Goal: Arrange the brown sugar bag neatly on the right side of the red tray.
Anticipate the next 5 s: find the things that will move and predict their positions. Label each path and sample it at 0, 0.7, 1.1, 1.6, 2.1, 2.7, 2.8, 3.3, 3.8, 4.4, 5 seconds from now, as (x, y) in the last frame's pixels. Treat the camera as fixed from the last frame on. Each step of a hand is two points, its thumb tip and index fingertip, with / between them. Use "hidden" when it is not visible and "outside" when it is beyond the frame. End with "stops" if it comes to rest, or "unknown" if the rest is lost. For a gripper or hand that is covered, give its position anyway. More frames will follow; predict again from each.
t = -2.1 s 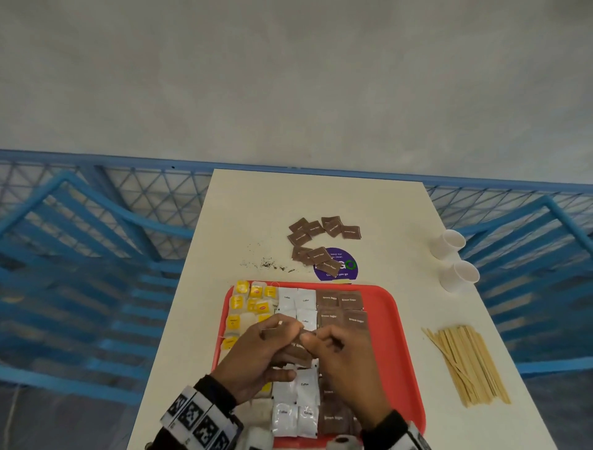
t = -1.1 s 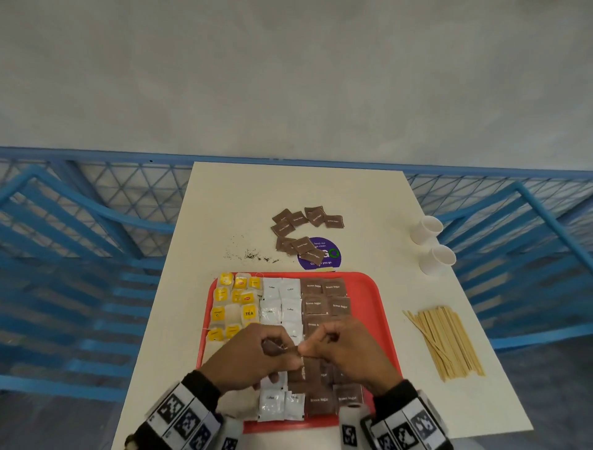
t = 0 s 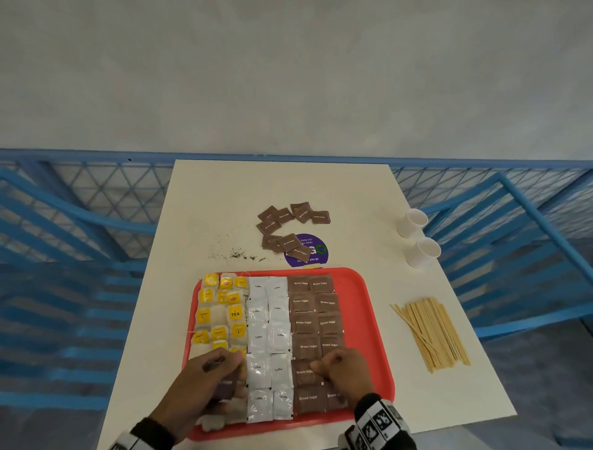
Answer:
brown sugar packet: hidden (281, 346) (293, 337) (335, 341) (336, 370) hidden hidden hidden hidden hidden hidden
brown sugar packet: hidden hidden hidden hidden hidden (286, 353) (286, 350) (292, 342) (312, 379) (308, 400) (308, 400)
brown sugar packet: hidden hidden hidden hidden hidden hidden hidden hidden hidden (255, 365) (281, 347)
stack of brown sugar packets: (225, 382) (246, 352) (255, 357) (265, 357) (250, 373) (248, 351) (248, 348) (257, 344) (243, 355) (245, 360) (253, 341)
left hand: (243, 355)/(245, 370) (271, 331)/(266, 344) (284, 347)/(276, 355) (292, 353)/(285, 364) (268, 369)/(276, 359) (278, 354)/(272, 361) (278, 350)/(273, 355) (280, 326)/(279, 337) (265, 337)/(265, 347) (257, 366)/(272, 345) (273, 331)/(278, 335)
right hand: (313, 367)/(324, 373) (289, 329)/(292, 349) (306, 320)/(308, 350) (341, 342)/(340, 343) (345, 361)/(361, 372) (292, 342)/(295, 349) (291, 341)/(296, 348) (298, 359)/(304, 363) (324, 381)/(325, 384) (311, 366)/(327, 373) (294, 343)/(296, 346)

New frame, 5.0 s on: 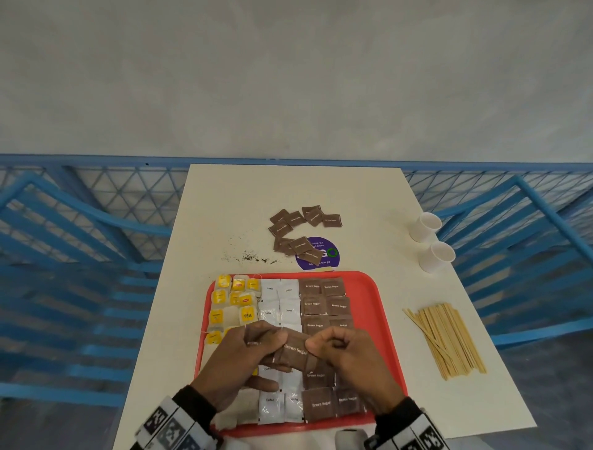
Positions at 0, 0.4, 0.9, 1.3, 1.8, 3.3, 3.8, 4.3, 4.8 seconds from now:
brown sugar packet: (294, 349) (298, 342) (349, 366) (352, 400) hidden (350, 400) stops
brown sugar packet: hidden hidden hidden (280, 364) (302, 355) (319, 324) (310, 286) stops
stack of brown sugar packets: (266, 341) (265, 337) (281, 349) hidden hidden hidden hidden hidden hidden
left hand: (286, 332)/(290, 337) (285, 327)/(289, 331) (297, 339)/(298, 348) (288, 341)/(294, 357) (297, 319)/(321, 330) (305, 335)/(302, 336) (273, 324)/(272, 339) (263, 255)/(251, 268) (284, 208)/(277, 214)
right hand: (306, 345)/(309, 348) (303, 359)/(310, 355) (357, 363)/(358, 366) (363, 400)/(375, 403) (305, 350)/(316, 366) (326, 319)/(326, 324) (314, 281)/(326, 292) (329, 252)/(341, 257) (330, 227)/(334, 222)

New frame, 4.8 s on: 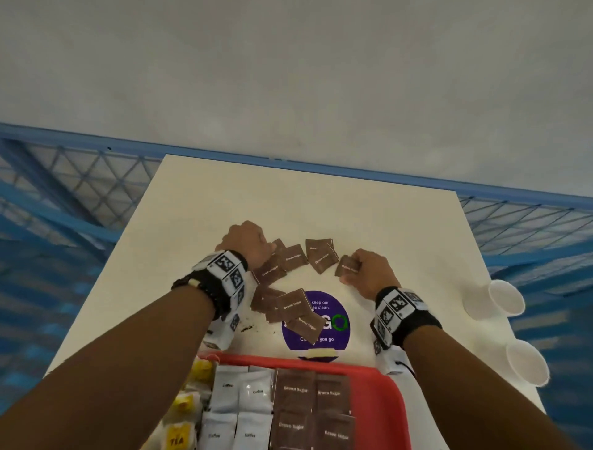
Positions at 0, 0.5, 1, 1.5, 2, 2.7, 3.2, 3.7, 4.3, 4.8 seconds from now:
brown sugar packet: hidden hidden hidden hidden outside outside outside outside outside (329, 390)
bunch of brown sugar packets: (302, 257) (301, 260) (259, 259) outside outside outside outside outside outside outside
left hand: (276, 243)/(265, 250) (289, 269)/(277, 262) (266, 254)/(263, 248) outside/(241, 447) outside outside outside outside outside outside
right hand: (342, 276)/(349, 268) (315, 262)/(316, 254) (334, 286)/(340, 289) outside outside outside outside outside outside (340, 386)/(349, 404)

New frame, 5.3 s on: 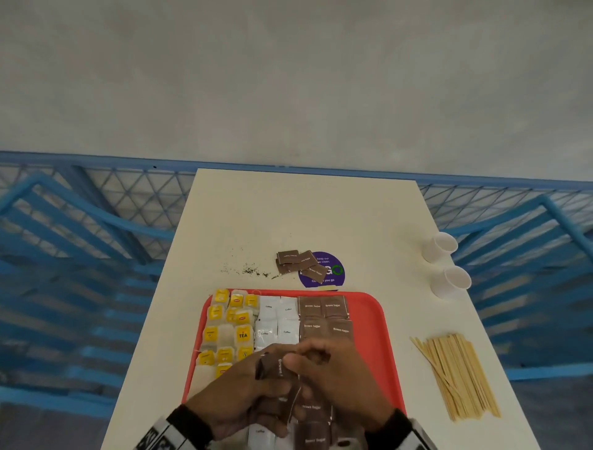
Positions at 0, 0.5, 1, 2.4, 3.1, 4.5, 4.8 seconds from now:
brown sugar packet: (281, 367) (309, 388) (302, 375) (314, 327) stops
brown sugar packet: hidden hidden hidden hidden (299, 389) (310, 387) (341, 342)
bunch of brown sugar packets: (275, 394) (271, 366) (254, 366) (235, 390) (264, 379) (272, 398) (253, 401)
left hand: (298, 388)/(307, 354) (304, 377)/(297, 384) (290, 370)/(276, 374) (245, 378)/(257, 365) (295, 368)/(287, 372) (302, 401)/(295, 408) (279, 397)/(276, 407)
right hand: (285, 360)/(286, 363) (309, 365)/(309, 371) (313, 378)/(316, 393) (327, 325)/(340, 343) (309, 371)/(312, 381) (318, 383)/(319, 394) (349, 340)/(348, 353)

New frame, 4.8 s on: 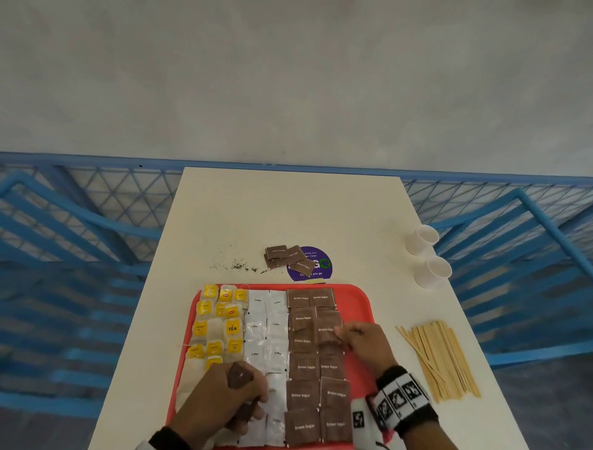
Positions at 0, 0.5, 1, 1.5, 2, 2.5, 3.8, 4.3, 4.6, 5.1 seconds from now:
brown sugar packet: hidden (251, 375) (278, 372) (287, 367) (305, 351) (301, 341) stops
brown sugar packet: hidden (233, 358) (243, 352) (244, 366) (228, 378) (239, 374) (276, 381) (292, 368) (320, 351) (326, 341)
left hand: (268, 383)/(265, 393) (252, 368)/(261, 357) (276, 349)/(271, 361) (276, 371)/(275, 385) (253, 383)/(249, 393) (251, 389)/(255, 367) (269, 364)/(268, 374) (286, 385)/(278, 399) (283, 385)/(276, 402) (253, 371)/(242, 394)
right hand: (335, 328)/(335, 341) (324, 339)/(332, 353) (292, 359)/(289, 379) (302, 361)/(303, 390) (316, 354)/(312, 369) (304, 360)/(305, 372) (283, 361)/(291, 376) (300, 379)/(306, 393) (330, 357)/(325, 365) (347, 358)/(349, 375)

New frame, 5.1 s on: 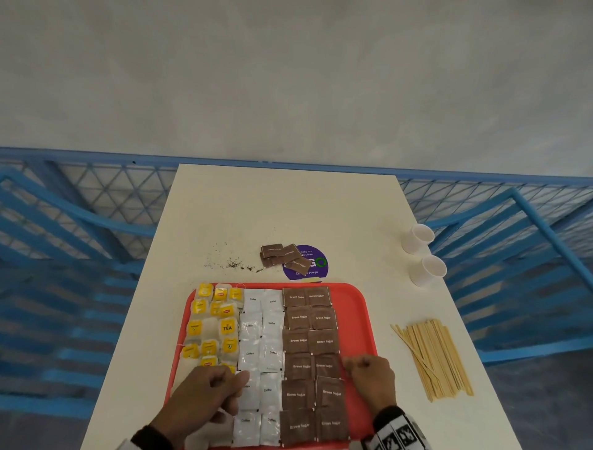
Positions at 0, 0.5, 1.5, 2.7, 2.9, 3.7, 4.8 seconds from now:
small pile of brown sugar packets: (284, 257) (284, 257) (282, 255) (216, 266) (208, 264) (270, 303) (271, 363)
left hand: (248, 372)/(238, 394) (255, 260)/(242, 269) (266, 253)/(268, 248) (219, 242)/(220, 244) (217, 243)/(215, 245) (261, 263)/(293, 281) (290, 372)/(279, 378)
right hand: (343, 357)/(344, 375) (309, 261)/(311, 272) (286, 264)/(288, 260) (263, 264)/(265, 259) (268, 267)/(269, 257) (266, 313)/(287, 297) (290, 335)/(298, 360)

